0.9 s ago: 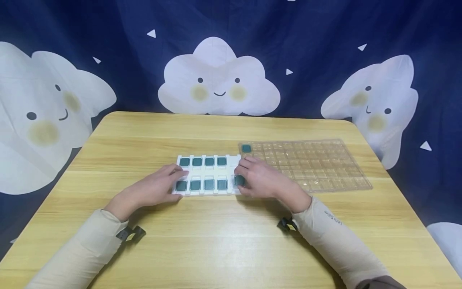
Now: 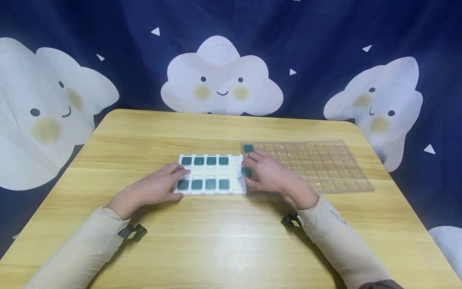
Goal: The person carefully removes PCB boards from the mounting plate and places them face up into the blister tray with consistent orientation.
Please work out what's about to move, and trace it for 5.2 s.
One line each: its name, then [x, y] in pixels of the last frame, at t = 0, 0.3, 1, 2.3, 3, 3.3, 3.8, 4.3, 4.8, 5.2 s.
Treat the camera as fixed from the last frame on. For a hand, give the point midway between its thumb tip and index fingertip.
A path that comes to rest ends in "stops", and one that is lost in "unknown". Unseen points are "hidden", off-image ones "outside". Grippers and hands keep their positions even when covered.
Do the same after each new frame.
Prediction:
small green square PCB: [246, 172] [249, 168] [255, 158] [261, 146] stops
right hand: [243, 173] [245, 169] [251, 159] [258, 147] stops

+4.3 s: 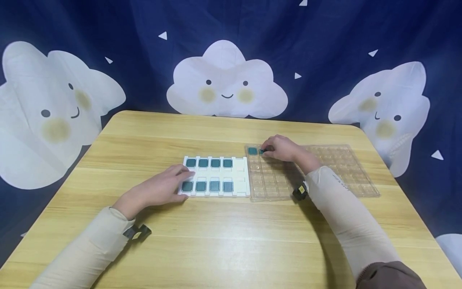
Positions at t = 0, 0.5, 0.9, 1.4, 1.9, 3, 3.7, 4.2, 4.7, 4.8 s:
right hand: [262, 152] [262, 152] [263, 151] [265, 151] [262, 152] [248, 154] [231, 160] [225, 162] stops

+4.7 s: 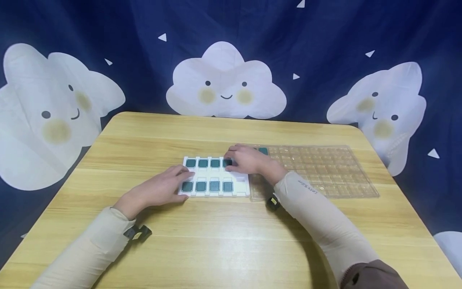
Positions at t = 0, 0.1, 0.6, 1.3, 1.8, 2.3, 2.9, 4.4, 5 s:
small green square PCB: [227, 162] [227, 162] [228, 162] [230, 161] [235, 160] [242, 159] [250, 158] [255, 158] [255, 160]
right hand: [223, 164] [223, 164] [223, 164] [224, 163] [231, 161] [238, 160] [246, 158] [251, 160] [251, 161]

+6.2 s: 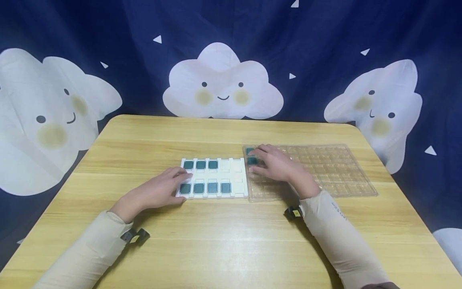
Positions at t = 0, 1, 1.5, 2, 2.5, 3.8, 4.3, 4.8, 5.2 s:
right hand: [248, 162] [234, 177] [226, 182] [220, 187] stops

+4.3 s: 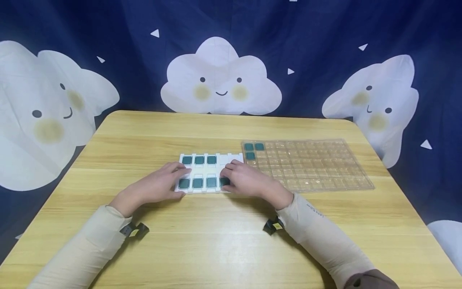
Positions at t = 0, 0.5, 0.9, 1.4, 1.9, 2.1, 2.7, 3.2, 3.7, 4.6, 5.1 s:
small green square PCB: [224, 181] [225, 182] [225, 180] [228, 176] [237, 169] [240, 166] [246, 163] [252, 158] [259, 154] [262, 151] [262, 152]
right hand: [220, 185] [220, 184] [220, 182] [223, 178] [232, 172] [234, 170] [241, 165] [246, 160] [253, 155] [258, 153] [257, 154]

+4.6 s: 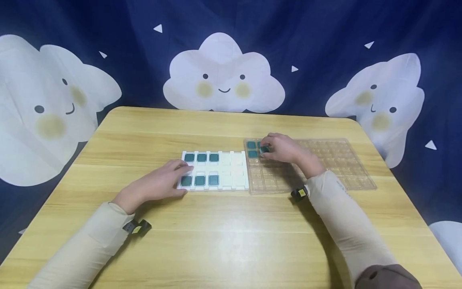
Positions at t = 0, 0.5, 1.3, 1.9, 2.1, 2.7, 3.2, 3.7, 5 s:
right hand: [260, 151] [259, 152] [260, 154] [252, 152] [246, 153] [228, 154] [217, 156] [211, 157] [208, 159]

